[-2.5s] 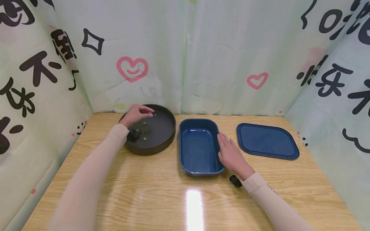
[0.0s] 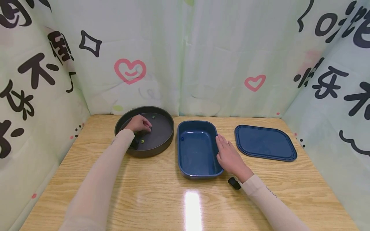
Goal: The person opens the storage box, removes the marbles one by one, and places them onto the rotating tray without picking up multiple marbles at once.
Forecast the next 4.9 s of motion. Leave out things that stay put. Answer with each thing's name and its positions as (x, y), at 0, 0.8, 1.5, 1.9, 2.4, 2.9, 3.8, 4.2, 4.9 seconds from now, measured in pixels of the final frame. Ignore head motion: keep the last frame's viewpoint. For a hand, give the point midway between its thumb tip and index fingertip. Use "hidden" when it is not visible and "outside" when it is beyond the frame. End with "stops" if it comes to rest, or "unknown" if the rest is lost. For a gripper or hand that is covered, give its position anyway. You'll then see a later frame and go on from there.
dark green glass marble: (150, 129) (158, 119) (182, 119) (195, 120) (203, 123) (204, 128) (203, 135) (201, 142) (199, 143)
left hand: (157, 129) (165, 119) (188, 120) (200, 121) (208, 123) (209, 127) (209, 135) (206, 141) (206, 142)

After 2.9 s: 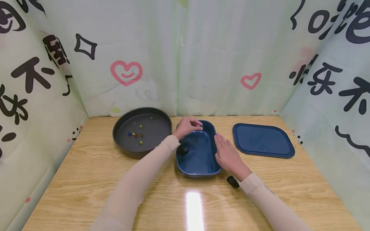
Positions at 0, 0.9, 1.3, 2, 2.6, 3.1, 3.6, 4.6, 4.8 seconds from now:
dark green glass marble: (201, 127) (201, 135) (198, 141) stops
left hand: (207, 126) (207, 134) (204, 141) (204, 141) (210, 128) (191, 119) (161, 115) (148, 124) (147, 125)

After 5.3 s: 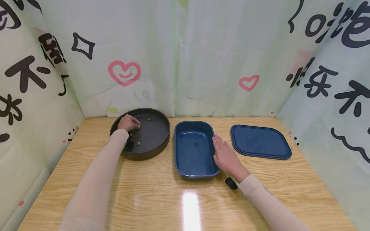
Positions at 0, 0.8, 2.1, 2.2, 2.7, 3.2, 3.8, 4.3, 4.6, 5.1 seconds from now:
yellow-green glass marble: (139, 125) (156, 113) (203, 126) (204, 128) (203, 135) (203, 142) (203, 137) stops
left hand: (146, 125) (163, 113) (207, 125) (207, 127) (207, 134) (207, 141) (210, 129) (197, 118) (177, 115) (153, 114)

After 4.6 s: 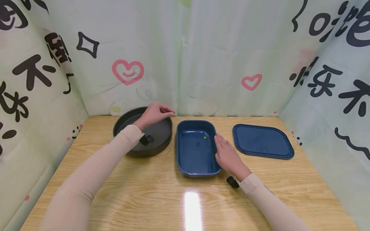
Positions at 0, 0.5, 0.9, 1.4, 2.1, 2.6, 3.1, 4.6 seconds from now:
amber glass marble: (142, 135) (142, 135) (142, 135) (142, 135) (142, 134) (144, 131) (151, 125) (195, 122)
left hand: (180, 114) (156, 112) (151, 126) (149, 133) (148, 134) (150, 131) (158, 125) (200, 122)

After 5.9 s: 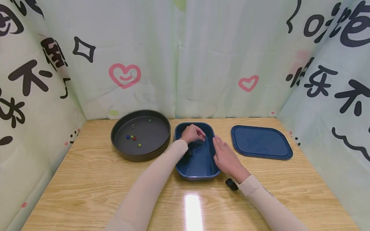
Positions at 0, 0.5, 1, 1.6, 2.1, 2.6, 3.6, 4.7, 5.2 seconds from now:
amber glass marble: (204, 138) (202, 144) (202, 144) (211, 168) stops
left hand: (210, 138) (208, 143) (207, 142) (209, 136) (203, 131) (179, 121) (143, 122) (139, 135) (141, 135)

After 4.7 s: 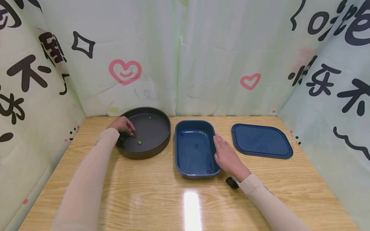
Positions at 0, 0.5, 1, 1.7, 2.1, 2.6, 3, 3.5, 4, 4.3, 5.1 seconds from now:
yellow-green glass marble: (132, 133) (133, 133) (136, 128) (143, 116) (154, 116) (170, 121) (182, 121) (197, 123) (203, 126) (203, 131) (197, 141)
left hand: (139, 132) (141, 133) (143, 128) (150, 116) (161, 116) (176, 122) (188, 122) (202, 123) (208, 126) (208, 130) (203, 140)

